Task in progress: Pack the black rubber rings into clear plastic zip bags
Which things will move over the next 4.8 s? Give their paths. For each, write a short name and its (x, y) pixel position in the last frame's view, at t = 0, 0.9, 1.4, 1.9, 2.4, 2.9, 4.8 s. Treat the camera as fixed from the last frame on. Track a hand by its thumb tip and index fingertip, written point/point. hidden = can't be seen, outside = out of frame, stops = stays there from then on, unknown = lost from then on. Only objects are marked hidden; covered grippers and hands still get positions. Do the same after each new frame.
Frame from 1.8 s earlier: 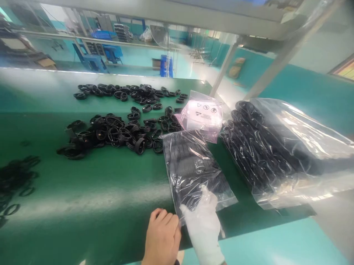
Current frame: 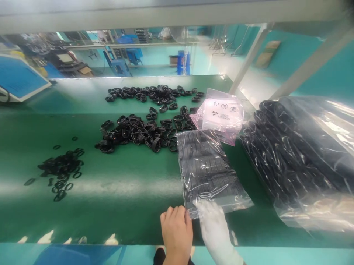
clear zip bag of black rings: (208, 174) (207, 179) (206, 180) (205, 179) (204, 179) (205, 180) (199, 170)
left hand: (184, 211)/(187, 220) (177, 219)/(180, 229) (174, 178)/(175, 178) (180, 212)/(176, 223) (178, 213)/(173, 224) (179, 215)/(173, 229) (260, 208)/(255, 205)
right hand: (207, 216)/(195, 203) (193, 220)/(182, 197) (191, 226)/(178, 201) (249, 214)/(244, 215) (242, 214)/(245, 220) (245, 209)/(246, 212) unknown

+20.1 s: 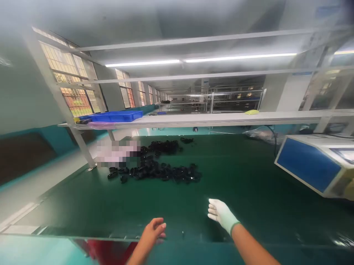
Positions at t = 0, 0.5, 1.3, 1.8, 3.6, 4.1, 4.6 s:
pile of black rings: (158, 172) (165, 171) (156, 161) (144, 169) (142, 155) (148, 146) (148, 146)
black coiled ring: hidden hidden hidden hidden (133, 177) (133, 177) (138, 166)
left hand: (167, 223)/(164, 223) (178, 185)/(166, 180) (166, 155)/(163, 153) (127, 174)/(122, 174) (140, 162)/(140, 159) unknown
right hand: (209, 197)/(210, 199) (193, 160)/(200, 164) (172, 150)/(177, 150) (161, 171)/(168, 174) (144, 157)/(148, 159) (149, 150)/(152, 148) (136, 165)/(137, 163)

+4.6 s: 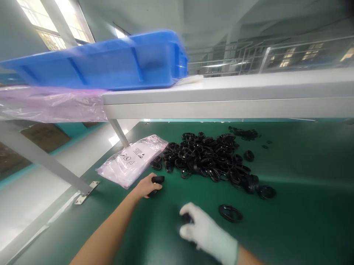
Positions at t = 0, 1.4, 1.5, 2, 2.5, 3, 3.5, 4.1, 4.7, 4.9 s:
black coiled ring: (187, 218) (207, 228) (208, 223) (214, 201) hidden hidden hidden hidden hidden hidden
black coiled ring: hidden hidden hidden hidden (182, 157) (204, 182) (205, 208) (203, 203) (202, 207) (201, 202)
right hand: (183, 224)/(181, 210) (206, 232)/(196, 220) (209, 218)/(196, 214) (217, 193)/(205, 197) (214, 165)/(211, 168) (204, 194)/(195, 181) (206, 205)/(197, 200) (204, 206)/(199, 199) (196, 202)/(192, 205) (198, 206)/(192, 201)

